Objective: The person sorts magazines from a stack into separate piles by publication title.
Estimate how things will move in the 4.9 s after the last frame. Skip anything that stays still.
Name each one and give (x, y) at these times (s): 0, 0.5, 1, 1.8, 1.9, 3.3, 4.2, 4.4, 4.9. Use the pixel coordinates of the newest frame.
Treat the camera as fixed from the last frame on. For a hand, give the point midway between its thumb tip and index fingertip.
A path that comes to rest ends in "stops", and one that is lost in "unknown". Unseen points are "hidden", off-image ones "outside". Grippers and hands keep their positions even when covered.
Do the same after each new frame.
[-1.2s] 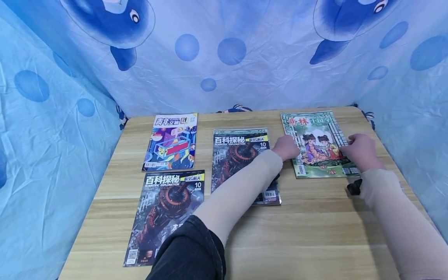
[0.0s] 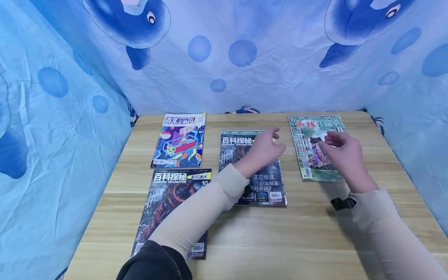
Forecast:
left hand: (279, 136) (250, 137) (225, 142) (214, 151) (214, 151) (215, 140) (218, 137) stops
right hand: (321, 136) (310, 137) (298, 144) (286, 158) (284, 160) (280, 176) (279, 184) stops

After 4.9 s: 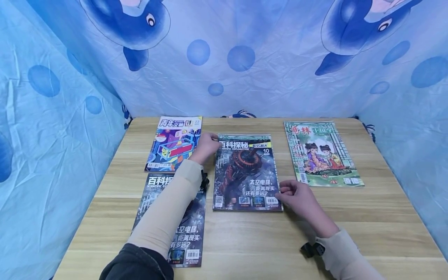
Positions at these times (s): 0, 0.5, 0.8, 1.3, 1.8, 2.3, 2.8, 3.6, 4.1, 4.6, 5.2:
dark science magazine with a red machine on the cover: (247, 173) (247, 173) (247, 173) (247, 173) (251, 174) (248, 175) (237, 176) (213, 188) (197, 195) (183, 200) (175, 207)
left hand: (215, 140) (216, 140) (217, 142) (219, 148) (221, 147) (217, 148) (205, 148) (181, 159) (167, 166) (157, 170) (151, 179)
right hand: (275, 191) (276, 191) (276, 191) (275, 193) (277, 192) (274, 194) (263, 195) (239, 206) (223, 218) (209, 223) (199, 229)

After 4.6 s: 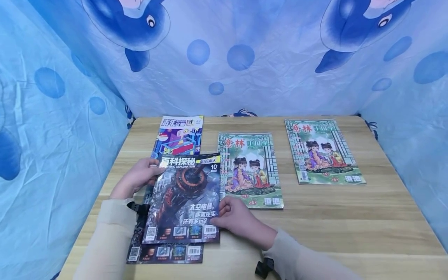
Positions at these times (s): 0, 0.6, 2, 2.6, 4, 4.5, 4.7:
dark science magazine with a red machine on the cover: (185, 198) (177, 205) (178, 209) stops
left hand: (159, 169) (153, 177) (147, 182) (160, 160) (206, 154) stops
right hand: (210, 220) (200, 227) (206, 233) (220, 202) (275, 159) (279, 158) (280, 158)

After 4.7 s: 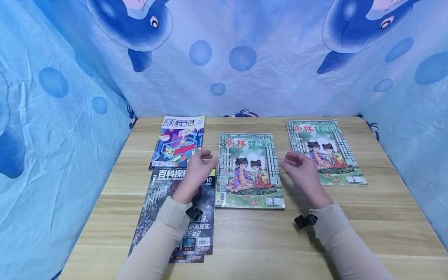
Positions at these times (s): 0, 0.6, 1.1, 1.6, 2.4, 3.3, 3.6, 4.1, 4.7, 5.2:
green magazine with two girls on the cover: (249, 170) (249, 170) (249, 170) (249, 170) (249, 169) (249, 168) (250, 167) (251, 163) (269, 157) (289, 154)
left hand: (210, 156) (210, 156) (213, 155) (216, 157) (217, 156) (219, 161) (221, 162) (222, 156) (237, 152) (259, 149)
right hand: (281, 158) (281, 159) (281, 161) (276, 164) (273, 165) (273, 165) (273, 166) (275, 167) (292, 164) (313, 159)

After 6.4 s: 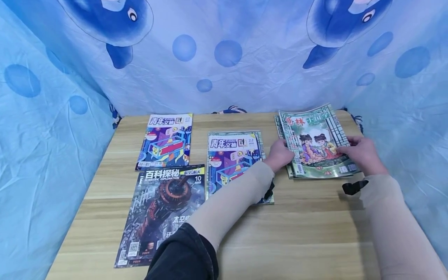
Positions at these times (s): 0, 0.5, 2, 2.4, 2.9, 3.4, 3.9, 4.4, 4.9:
left hand: (286, 148) (288, 154) (257, 135) (229, 138) (208, 147) (202, 151) (203, 149) (203, 140) (207, 135)
right hand: (339, 143) (339, 144) (316, 135) (300, 139) (281, 150) (274, 156) (268, 165) (264, 175) (263, 180)

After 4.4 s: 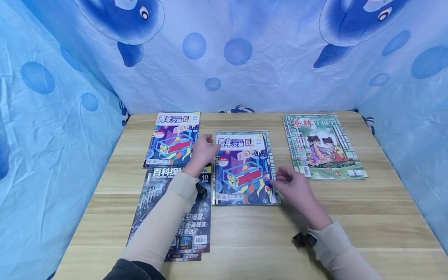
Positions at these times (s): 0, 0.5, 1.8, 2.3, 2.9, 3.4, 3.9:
colorful purple cartoon magazine: (242, 168) (242, 168) (243, 168) (243, 167) (243, 163) (229, 160) (221, 161)
left hand: (211, 139) (214, 134) (219, 142) (218, 144) (216, 141) (202, 139) (194, 139)
right hand: (272, 176) (270, 181) (269, 182) (269, 181) (267, 179) (253, 173) (239, 159)

